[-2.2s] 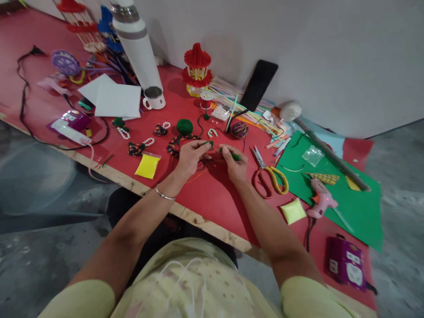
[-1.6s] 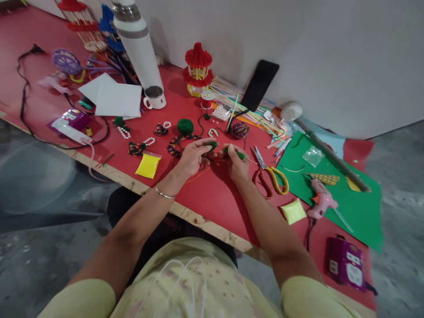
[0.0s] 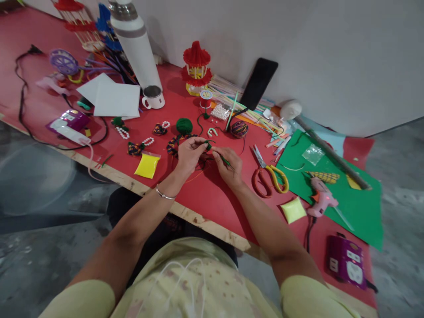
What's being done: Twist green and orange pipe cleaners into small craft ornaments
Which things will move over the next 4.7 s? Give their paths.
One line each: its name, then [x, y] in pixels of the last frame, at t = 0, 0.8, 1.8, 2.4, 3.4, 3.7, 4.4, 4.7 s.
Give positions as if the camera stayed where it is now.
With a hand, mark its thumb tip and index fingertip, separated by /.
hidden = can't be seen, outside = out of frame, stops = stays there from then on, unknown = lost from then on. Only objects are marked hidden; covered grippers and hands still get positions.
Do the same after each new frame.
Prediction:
green-handled crochet hook: [223, 160] [215, 163] [213, 164] [216, 164] [234, 153] [236, 153] [237, 156] [232, 155]
left hand: [209, 145]/[206, 141] [207, 142]/[206, 144] [203, 141]/[202, 142] [203, 139]/[207, 144] [211, 150]/[212, 149] [212, 150]/[214, 148] [210, 146]/[210, 143] [213, 147]/[212, 147]
right hand: [215, 156]/[211, 149] [209, 162]/[203, 155] [212, 164]/[202, 156] [213, 164]/[203, 156] [228, 149]/[224, 148] [230, 148]/[225, 148] [243, 140]/[235, 152] [217, 150]/[218, 149]

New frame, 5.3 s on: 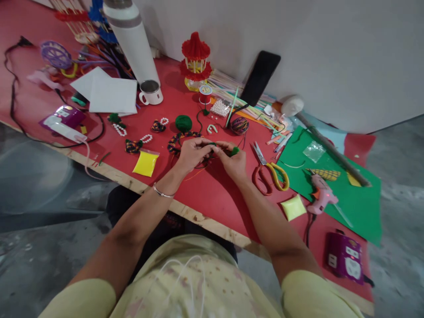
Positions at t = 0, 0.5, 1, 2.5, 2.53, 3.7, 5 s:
green-handled crochet hook: [233, 152] [231, 150] [230, 153] [236, 147] [236, 147] [239, 145] [236, 149]
right hand: [217, 147]/[217, 145] [215, 149]/[216, 151] [212, 152]/[214, 148] [220, 146]/[220, 147] [220, 146]/[220, 147] [244, 136]/[229, 142] [232, 143]/[225, 142]

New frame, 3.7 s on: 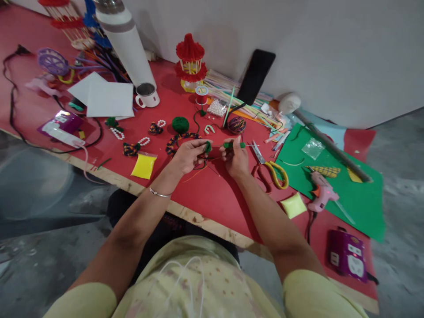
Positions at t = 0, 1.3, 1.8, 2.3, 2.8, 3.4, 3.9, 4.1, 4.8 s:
green-handled crochet hook: [235, 145] [233, 149] [229, 156] [223, 158] [221, 160] [220, 160] [219, 162] [219, 162] [232, 153]
small green yarn ornament: [207, 148] [207, 142] [207, 143] [207, 142] [203, 146] [203, 147] [200, 147] [199, 147] [204, 143]
left hand: [211, 146]/[210, 142] [209, 146]/[206, 140] [208, 146]/[207, 140] [206, 143]/[207, 139] [205, 137]/[202, 144] [203, 137]/[200, 143] [203, 136]/[200, 143] [201, 135]/[198, 142] [204, 143]/[199, 140]
right hand: [240, 136]/[226, 142] [228, 143]/[221, 142] [218, 150]/[214, 147] [213, 154]/[208, 147] [212, 157]/[207, 149] [210, 157]/[205, 150] [209, 159]/[203, 152] [209, 160]/[203, 152] [230, 144]/[220, 152]

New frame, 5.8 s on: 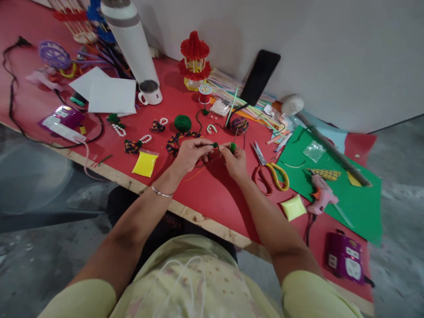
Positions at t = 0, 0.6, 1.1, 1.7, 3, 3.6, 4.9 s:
green-handled crochet hook: [233, 148] [232, 153] [228, 155] [233, 150] [222, 161] [221, 163] [217, 161]
small green yarn ornament: [215, 145] [208, 139] [209, 139] [205, 138] [206, 141] [209, 141] [205, 141]
left hand: [214, 148]/[213, 145] [208, 142]/[207, 139] [205, 139]/[206, 139] [206, 141]/[203, 133] [205, 138]/[202, 137] [209, 142]/[207, 137] [203, 135]/[200, 129]
right hand: [220, 146]/[219, 152] [230, 146]/[224, 144] [222, 150]/[216, 146] [233, 147]/[223, 141] [215, 159]/[210, 150] [212, 159]/[209, 148] [209, 162]/[203, 153]

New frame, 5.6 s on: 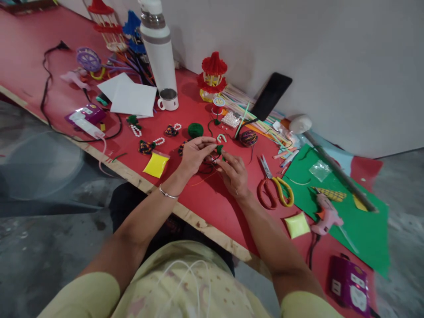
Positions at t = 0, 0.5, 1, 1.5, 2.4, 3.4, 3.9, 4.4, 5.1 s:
green-handled crochet hook: [227, 172] [227, 171] [228, 171] [232, 171] [233, 168] [231, 168] [230, 165] [230, 166] [234, 168]
small green yarn ornament: [219, 149] [215, 151] [219, 148] [215, 148] [220, 152] [221, 156] [222, 157] stops
left hand: [217, 145]/[215, 141] [215, 144]/[213, 138] [221, 152]/[218, 141] [214, 148]/[216, 140] [220, 153]/[218, 145] [226, 161]/[226, 150] [226, 156]/[222, 159] [225, 153]/[221, 156] [225, 161]/[225, 151]
right hand: [220, 170]/[216, 161] [217, 171]/[212, 163] [219, 168]/[215, 160] [227, 167]/[220, 163] [225, 161]/[226, 153] [226, 161]/[224, 158] [227, 159]/[225, 159] [224, 161]/[225, 155] [229, 160]/[226, 159]

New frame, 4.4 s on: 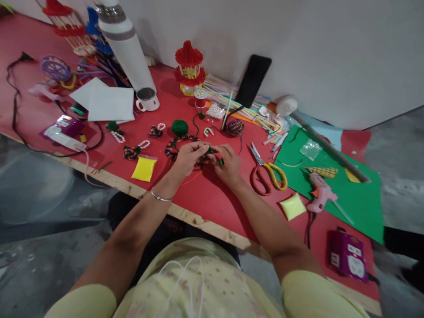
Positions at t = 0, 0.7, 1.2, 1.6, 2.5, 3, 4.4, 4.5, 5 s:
small green yarn ornament: [209, 150] [210, 153] [210, 152] [209, 152] [210, 151] [211, 158] [203, 167] stops
scissors with red and yellow handles: [266, 170] [266, 170] [266, 170] [266, 170] [266, 170] [263, 169] [218, 219] [218, 215] [216, 199]
left hand: [209, 146]/[207, 150] [211, 155]/[210, 144] [211, 152]/[209, 147] [207, 149]/[208, 151] [209, 151]/[210, 146] [212, 154]/[213, 155] [201, 165]/[199, 166] [201, 165]/[200, 165] [206, 166]/[203, 168]
right hand: [211, 155]/[211, 149] [215, 153]/[213, 153] [218, 153]/[214, 146] [213, 156]/[210, 156] [213, 157]/[213, 146] [253, 176]/[254, 161] [215, 221]/[200, 210] [214, 220]/[199, 206] [212, 201]/[202, 192]

